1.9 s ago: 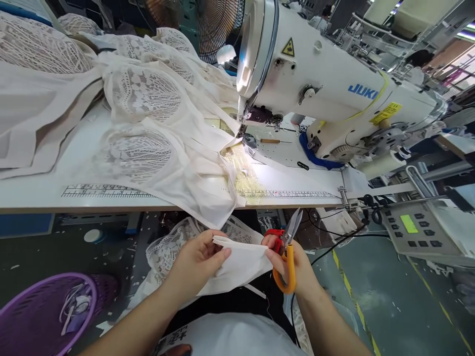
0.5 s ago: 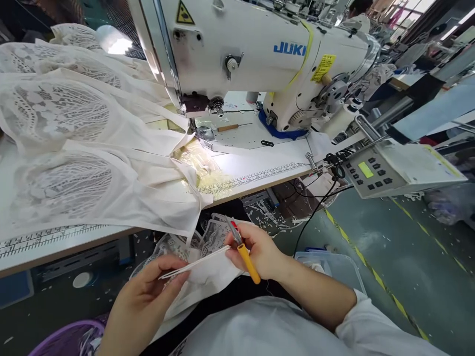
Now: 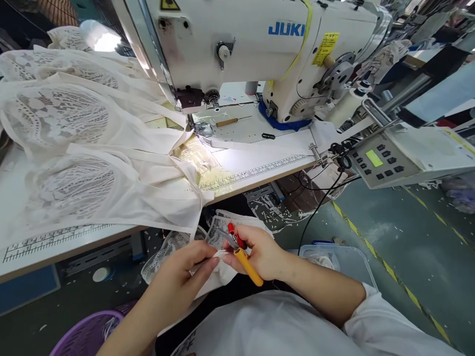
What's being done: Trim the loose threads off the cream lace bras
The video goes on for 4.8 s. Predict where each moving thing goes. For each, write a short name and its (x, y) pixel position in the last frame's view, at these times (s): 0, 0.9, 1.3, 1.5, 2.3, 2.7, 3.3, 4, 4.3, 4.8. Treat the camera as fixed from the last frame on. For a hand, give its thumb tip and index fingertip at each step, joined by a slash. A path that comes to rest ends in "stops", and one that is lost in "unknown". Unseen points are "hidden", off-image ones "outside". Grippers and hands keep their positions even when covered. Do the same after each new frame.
red and orange scissors: (243, 254) (243, 244) (249, 247) (245, 250) stops
left hand: (220, 256)/(222, 269) (206, 256)/(205, 265) (205, 253)/(204, 266) (206, 255)/(204, 266) (200, 262)/(207, 266) (200, 260)/(204, 269) (199, 261)/(203, 258) (198, 258)/(194, 263) stops
right hand: (224, 262)/(232, 254) (220, 261)/(229, 246) (228, 256)/(234, 250) (222, 259)/(229, 253) (220, 259)/(231, 253) (222, 256)/(233, 251) (224, 252)/(235, 247) (222, 256)/(244, 253) (223, 257)/(246, 253) (225, 253)/(239, 252)

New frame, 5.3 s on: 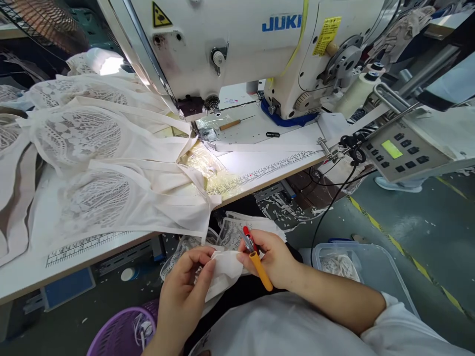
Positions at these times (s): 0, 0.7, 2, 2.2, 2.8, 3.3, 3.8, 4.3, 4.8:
red and orange scissors: (255, 257) (252, 259) (273, 204) (262, 213) (256, 207) (261, 215) (264, 211) (234, 214) (222, 224)
cream lace bra: (221, 269) (218, 271) (211, 247) (208, 230) (212, 219) (214, 229) (216, 240) (198, 245) (164, 258)
cream lace bra: (115, 200) (115, 200) (115, 200) (115, 200) (115, 200) (115, 200) (115, 200) (102, 198) (43, 204)
left hand: (212, 262)/(210, 268) (209, 261)/(209, 269) (205, 219)/(203, 216) (208, 201)/(205, 196) (213, 192)/(210, 187) (214, 201)/(210, 195) (215, 211)/(210, 201) (203, 200)/(212, 201) (105, 223)/(110, 214)
right hand: (235, 259)/(251, 259) (236, 262)/(250, 259) (257, 219)/(268, 215) (248, 227)/(265, 217) (245, 226)/(265, 211) (249, 234)/(269, 219) (248, 233)/(257, 214) (215, 221)/(227, 217) (203, 227)/(211, 226)

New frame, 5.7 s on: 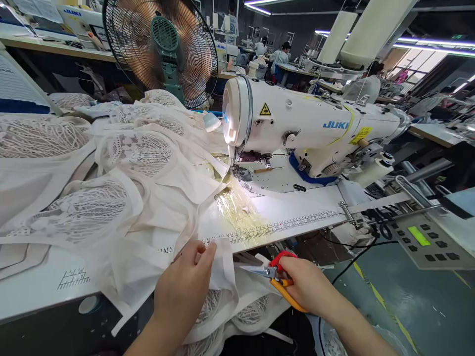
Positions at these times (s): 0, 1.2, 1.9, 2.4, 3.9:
red and orange scissors: (276, 276) (221, 302) (217, 297) (218, 295) (277, 172)
cream lace bra: (215, 297) (202, 298) (201, 298) (202, 294) (239, 295)
left hand: (206, 255)/(210, 247) (190, 270)/(201, 253) (195, 269)/(202, 254) (192, 267)/(201, 254) (238, 283)/(241, 270)
right hand: (285, 282)/(282, 282) (224, 292)/(218, 277) (230, 292)/(214, 270) (228, 292)/(216, 275) (242, 233)/(239, 234)

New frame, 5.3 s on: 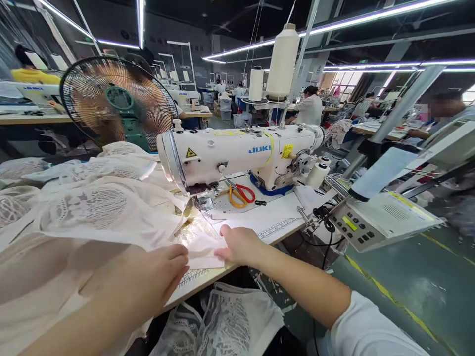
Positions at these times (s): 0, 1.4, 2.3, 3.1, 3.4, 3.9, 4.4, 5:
cream lace bra: (100, 220) (107, 260) (108, 262) (104, 258) (105, 256) stops
small black clip tool: (260, 203) (193, 244) (202, 246) (220, 243) (209, 252) (199, 251) (212, 256) (220, 262)
left hand: (174, 262)/(178, 274) (181, 269)/(191, 252) (181, 267)/(193, 254) (177, 273)/(192, 262) (202, 291)/(201, 266) (205, 293)/(200, 263) (204, 296)/(205, 265) (202, 300)/(209, 268)
right hand: (218, 247)/(223, 235) (194, 245)/(196, 249) (203, 249)/(207, 254) (221, 246)/(220, 251) (210, 255)/(211, 261) (201, 255)/(204, 259) (214, 260)/(218, 263) (221, 266)/(225, 269)

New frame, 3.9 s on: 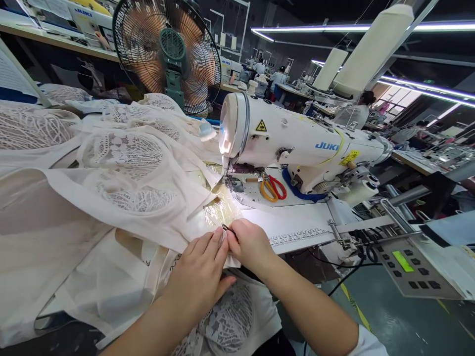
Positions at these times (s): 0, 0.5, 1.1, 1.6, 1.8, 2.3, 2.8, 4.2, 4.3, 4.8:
small black clip tool: (228, 228) (241, 237) (249, 246) (244, 245) (253, 248) (256, 251) (247, 237) (251, 231) (250, 231) (249, 235)
left hand: (230, 273)/(228, 241) (228, 275)/(234, 244) (225, 278)/(237, 249) (225, 276)/(238, 249) (225, 275)/(239, 250) (223, 275)/(239, 249) (225, 278)/(236, 249) (219, 281)/(240, 257) (219, 281)/(240, 257) (229, 286)/(243, 255)
right hand: (230, 233)/(231, 238) (244, 243)/(247, 247) (250, 251)/(252, 256) (248, 251)/(249, 255) (257, 254)/(257, 260) (259, 255)/(260, 261) (247, 253)/(247, 254) (249, 244)/(251, 247) (249, 245)/(250, 248) (249, 249)/(247, 250)

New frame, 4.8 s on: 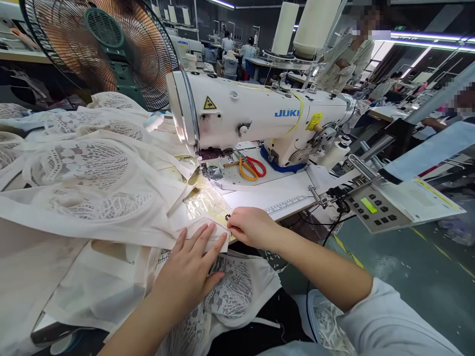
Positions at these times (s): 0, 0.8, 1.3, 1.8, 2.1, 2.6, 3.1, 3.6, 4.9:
cream lace bra: (108, 208) (106, 207) (107, 208) (100, 207) (104, 206) (71, 176) (82, 164) (85, 162) (86, 168)
small black clip tool: (228, 218) (227, 222) (228, 221) (297, 195) (286, 201) (274, 188) (265, 178) stops
left hand: (217, 266)/(226, 237) (224, 264)/(226, 239) (220, 263)/(224, 238) (210, 261)/(218, 233) (212, 243)/(214, 223) (198, 207)/(198, 190) (199, 196)/(198, 185) (200, 187)/(198, 179) (201, 190)/(202, 181)
right hand: (230, 230)/(230, 231) (233, 233)/(230, 235) (232, 232)/(232, 234) (291, 199)/(291, 202) (286, 209)/(283, 214) (260, 178)/(257, 175) (206, 221)/(203, 211) (208, 217)/(204, 203) (210, 211)/(206, 206)

